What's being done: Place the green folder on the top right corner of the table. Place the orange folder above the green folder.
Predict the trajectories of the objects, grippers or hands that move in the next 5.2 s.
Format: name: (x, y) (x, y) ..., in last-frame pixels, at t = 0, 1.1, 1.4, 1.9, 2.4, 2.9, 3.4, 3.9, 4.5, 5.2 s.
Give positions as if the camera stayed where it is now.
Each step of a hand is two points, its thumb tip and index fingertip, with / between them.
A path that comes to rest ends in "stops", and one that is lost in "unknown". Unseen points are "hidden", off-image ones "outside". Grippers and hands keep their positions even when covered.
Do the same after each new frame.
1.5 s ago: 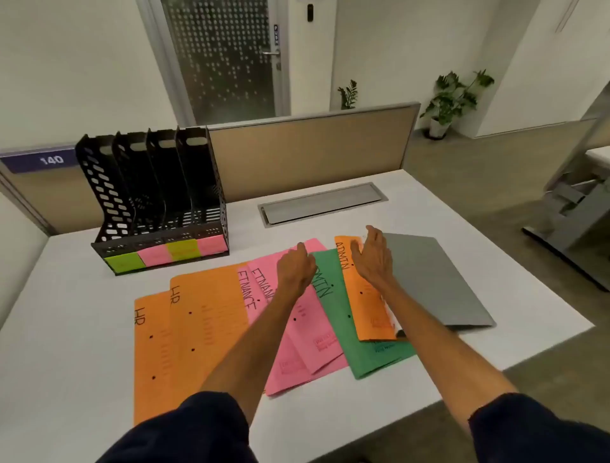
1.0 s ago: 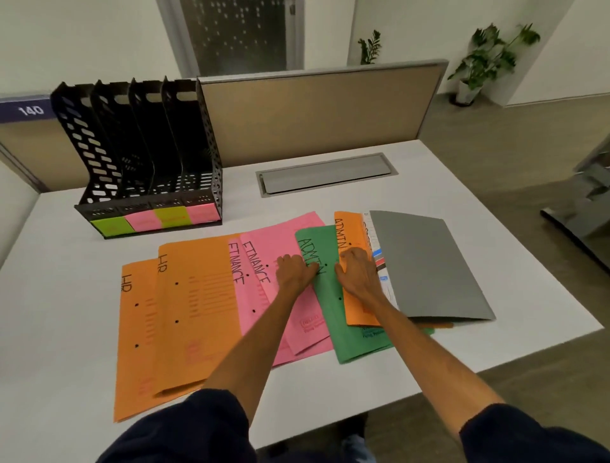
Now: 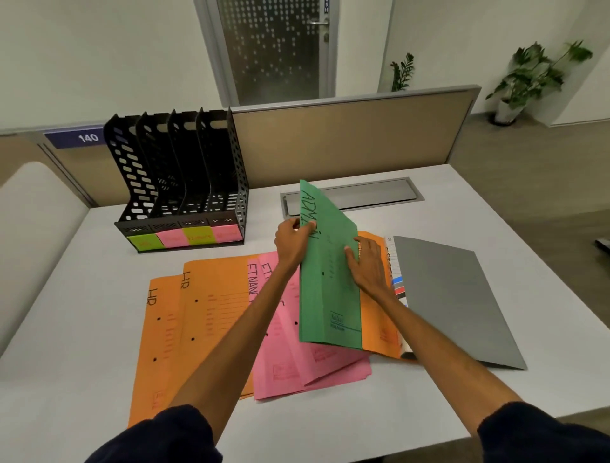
green ADMIN folder: (332, 269) (349, 182) (376, 176) (427, 184) (439, 189) (428, 199) (437, 194) stops
orange ADMIN folder: (378, 310) (378, 310) (378, 310) (378, 310) (378, 310) (378, 310) (378, 310) (378, 310) (378, 310) (380, 296)
left hand: (312, 224)/(312, 224) (318, 197)/(300, 193) (346, 190)/(332, 189) (398, 194)/(392, 193) (426, 206)/(413, 199) (420, 211)/(399, 206) (413, 206)/(402, 192) (359, 218)/(355, 212) (296, 267)/(293, 257) (369, 298)/(361, 296)
right hand: (348, 247)/(356, 238) (380, 198)/(393, 184) (409, 206)/(421, 188) (461, 207)/(475, 192) (473, 204)/(479, 192) (462, 208)/(470, 197) (448, 205)/(452, 198) (383, 210)/(385, 204) (334, 262)/(341, 250) (369, 295)/(380, 279)

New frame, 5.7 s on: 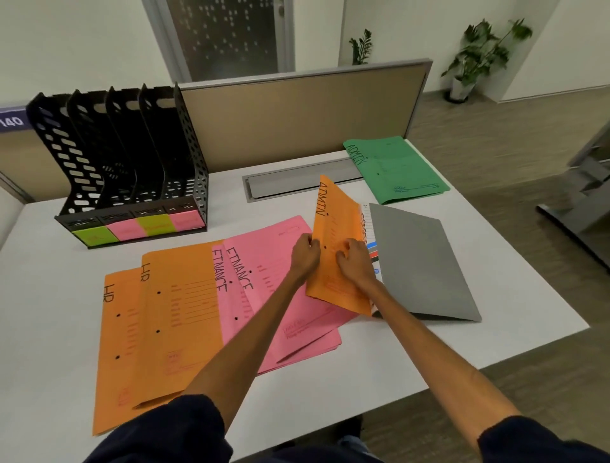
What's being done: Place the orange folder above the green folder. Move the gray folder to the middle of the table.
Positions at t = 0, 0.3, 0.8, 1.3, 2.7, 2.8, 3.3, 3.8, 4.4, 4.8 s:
orange ADMIN folder: (340, 246) (309, 203) (287, 175) (318, 181) (400, 166) stops
left hand: (315, 240)/(317, 244) (266, 210)/(273, 216) (244, 189)/(241, 190) (286, 192)/(276, 190) (391, 183)/(381, 175) (389, 185)/(379, 178) (390, 182)/(372, 178) (391, 203)/(367, 192) (389, 251)/(361, 244) (396, 269)/(374, 266)
right hand: (338, 249)/(345, 241) (324, 234)/(347, 229) (309, 208)/(334, 203) (343, 205)/(374, 197) (429, 170)/(436, 162) (427, 173)/(436, 163) (421, 176)/(426, 169) (423, 203)/(427, 195) (433, 251)/(446, 242) (438, 274)/(462, 273)

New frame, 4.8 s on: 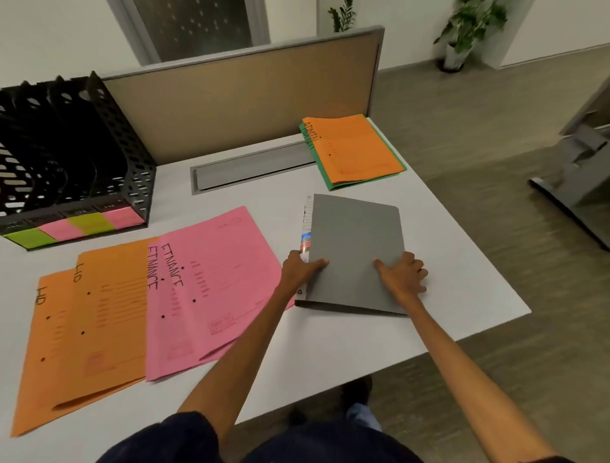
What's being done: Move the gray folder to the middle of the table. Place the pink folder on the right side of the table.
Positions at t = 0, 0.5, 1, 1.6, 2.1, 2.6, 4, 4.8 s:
gray folder: (353, 253) (352, 249) (381, 233) (339, 207) (290, 201) (274, 190) (275, 196) (275, 196)
pink FINANCE folder: (221, 277) (221, 277) (221, 277) (221, 277) (221, 277) (221, 277) (220, 287) (180, 255)
left hand: (326, 260)/(309, 257) (320, 258)/(309, 261) (349, 243)/(336, 255) (310, 222)/(305, 233) (261, 218)/(257, 225) (254, 212)/(244, 209) (181, 305)/(166, 316) (113, 290)/(128, 295)
right hand: (374, 263)/(403, 260) (379, 248)/(406, 243) (408, 223)/(434, 216) (363, 199)/(379, 188) (313, 199)/(327, 190) (301, 195)/(310, 187) (257, 290)/(267, 271) (216, 257)/(233, 238)

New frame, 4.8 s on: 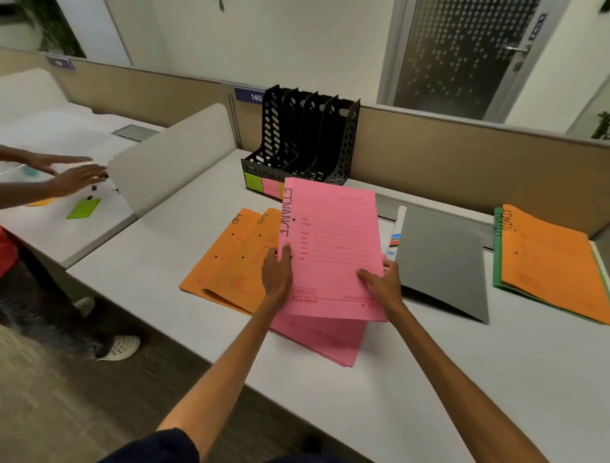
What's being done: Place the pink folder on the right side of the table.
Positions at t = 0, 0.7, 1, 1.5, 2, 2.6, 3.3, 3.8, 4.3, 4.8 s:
pink FINANCE folder: (333, 250) (442, 253) (480, 263) (512, 327) (561, 395) (564, 404) (572, 400) stops
pink FINANCE folder: (322, 334) (322, 334) (322, 334) (322, 334) (322, 334) (322, 334) (322, 334) (324, 292) (312, 298) (307, 263)
left hand: (286, 244)/(288, 253) (423, 266)/(404, 254) (456, 270)/(442, 255) (486, 330)/(474, 318) (527, 397)/(504, 380) (527, 414)/(507, 384) (395, 331)/(390, 311) (296, 301)/(286, 283) (285, 292)/(275, 292) (279, 265)/(276, 267)
right hand: (358, 270)/(379, 265) (478, 273)/(505, 270) (519, 285)/(548, 285) (561, 351)/(594, 354) outside (609, 447)/outside (444, 338)/(452, 329) (351, 324)/(367, 313) (342, 316)/(363, 312) (338, 297)/(349, 299)

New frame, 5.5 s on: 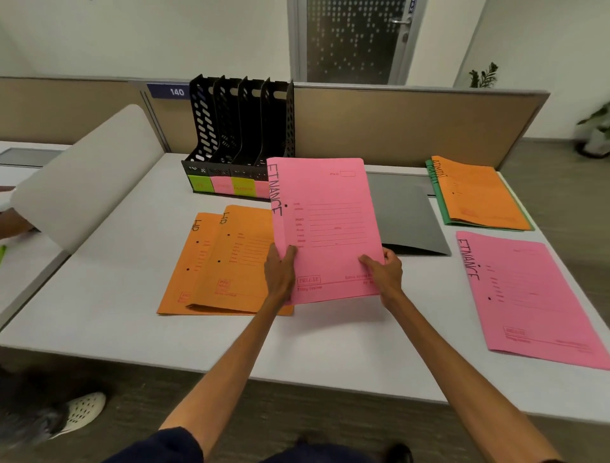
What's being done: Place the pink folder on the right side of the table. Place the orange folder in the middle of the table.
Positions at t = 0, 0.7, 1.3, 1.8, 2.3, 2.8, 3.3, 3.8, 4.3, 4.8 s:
pink FINANCE folder: (326, 229) (408, 244) (491, 273) (514, 295) (514, 298) (515, 293) stops
orange HR folder: (238, 260) (238, 260) (238, 260) (238, 260) (238, 260) (238, 260) (238, 260) (238, 260) (256, 257) (257, 260)
left hand: (294, 248)/(289, 250) (377, 253)/(372, 255) (461, 276)/(457, 277) (499, 311)/(483, 300) (496, 311)/(478, 298) (447, 273)/(438, 269) (383, 252)/(380, 247) (301, 255)/(297, 247) (228, 279)/(202, 269) (233, 270)/(219, 281)
right hand: (361, 257)/(374, 251) (451, 276)/(463, 272) (541, 304)/(561, 309) (576, 323)/(584, 323) (548, 318)/(568, 309) (491, 278)/(506, 266) (428, 247)/(444, 237) (343, 254)/(358, 245) (285, 278)/(298, 265) (291, 271)/(306, 264)

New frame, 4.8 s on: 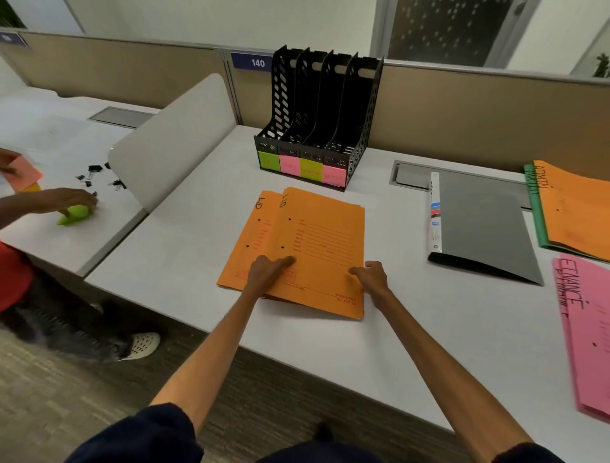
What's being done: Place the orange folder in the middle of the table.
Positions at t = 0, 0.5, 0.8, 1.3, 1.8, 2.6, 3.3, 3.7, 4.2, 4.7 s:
orange HR folder: (316, 250) (339, 246) (370, 265) (447, 339) (472, 360) (467, 341) (470, 331) stops
orange HR folder: (250, 241) (250, 241) (250, 241) (250, 241) (250, 241) (250, 241) (250, 241) (250, 241) (280, 247) (288, 252)
left hand: (293, 257)/(277, 265) (303, 251)/(294, 251) (330, 266)/(328, 265) (400, 287)/(397, 288) (422, 313)/(417, 317) (421, 289)/(418, 279) (340, 264)/(334, 249) (280, 258)/(270, 245) (253, 273)/(230, 263) (254, 260)/(239, 271)
right hand: (351, 269)/(367, 263) (367, 252)/(379, 259) (407, 254)/(414, 259) (499, 323)/(498, 346) (513, 347)/(547, 362) (491, 327)/(525, 333) (372, 277)/(388, 263) (322, 274)/(341, 255) (303, 272)/(322, 254) (315, 265)/(320, 261)

